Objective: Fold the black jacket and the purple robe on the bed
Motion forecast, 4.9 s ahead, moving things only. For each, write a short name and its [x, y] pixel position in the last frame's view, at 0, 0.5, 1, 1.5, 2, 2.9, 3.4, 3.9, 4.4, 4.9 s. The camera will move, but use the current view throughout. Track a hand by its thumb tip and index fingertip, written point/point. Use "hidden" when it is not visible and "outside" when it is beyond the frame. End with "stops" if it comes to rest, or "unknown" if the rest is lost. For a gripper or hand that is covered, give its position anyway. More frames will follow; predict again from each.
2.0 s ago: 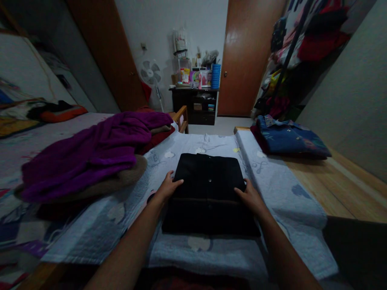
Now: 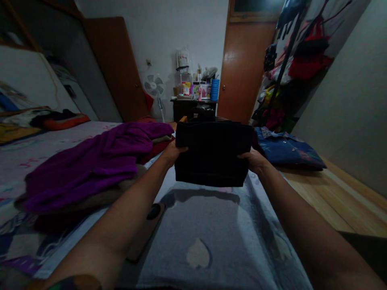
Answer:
black jacket with brown collar: [213, 153] [208, 170] [206, 203] [207, 207] stops
left hand: [190, 150]/[189, 141] [181, 171]/[182, 168] [177, 206]/[177, 193] [181, 214]/[172, 197] [193, 217]/[197, 201] [196, 189]/[194, 199] [194, 202]/[200, 193] [201, 213]/[200, 195] [202, 214]/[200, 196] unknown
right hand: [239, 158]/[235, 149] [235, 168]/[231, 165] [235, 209]/[238, 196] [234, 213]/[241, 201] [218, 213]/[217, 196] [199, 224]/[198, 209] [209, 216]/[209, 199] [206, 219]/[208, 202] [206, 219]/[208, 202] unknown

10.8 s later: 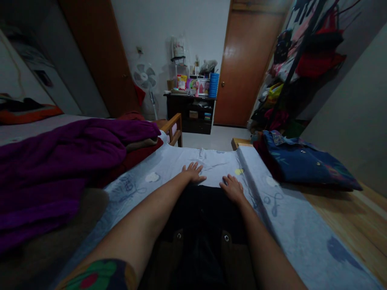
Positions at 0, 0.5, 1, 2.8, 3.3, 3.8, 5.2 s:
black jacket with brown collar: [203, 238] [203, 238] [203, 238] [200, 242] [201, 241] [204, 241] [194, 259]
left hand: [206, 178]/[203, 166] [207, 164]/[200, 157] [208, 161]/[205, 154] [164, 238]/[163, 227] [165, 259]/[169, 245] [162, 266]/[170, 240] [137, 284]/[121, 253]
right hand: [221, 184]/[223, 178] [222, 184]/[223, 178] [222, 185]/[223, 179] [241, 231]/[246, 223] [241, 229]/[233, 239] unknown

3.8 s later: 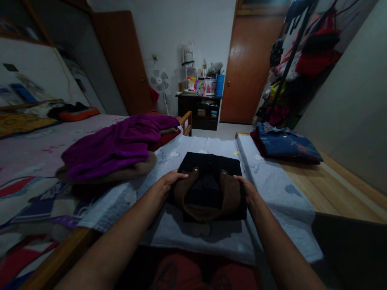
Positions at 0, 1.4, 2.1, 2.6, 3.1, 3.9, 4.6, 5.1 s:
black jacket with brown collar: [209, 185] [204, 190] [205, 189] [204, 190] [207, 181] [203, 193] stops
left hand: [189, 179]/[192, 174] [178, 187]/[169, 176] [181, 189]/[184, 186] [185, 189]/[186, 186] [183, 164]/[183, 161] [188, 160]/[188, 154] [205, 181]/[203, 171] [199, 190]/[202, 183]

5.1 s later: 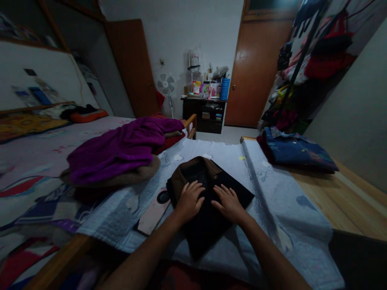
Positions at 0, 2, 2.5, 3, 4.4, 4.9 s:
black jacket with brown collar: [207, 201] [206, 200] [216, 188] [272, 151] [294, 147] [295, 145]
right hand: [212, 200]/[212, 188] [229, 183]/[226, 176] [240, 172]/[237, 164] [297, 145]/[298, 136] [314, 137]/[316, 137] [294, 143]/[296, 139]

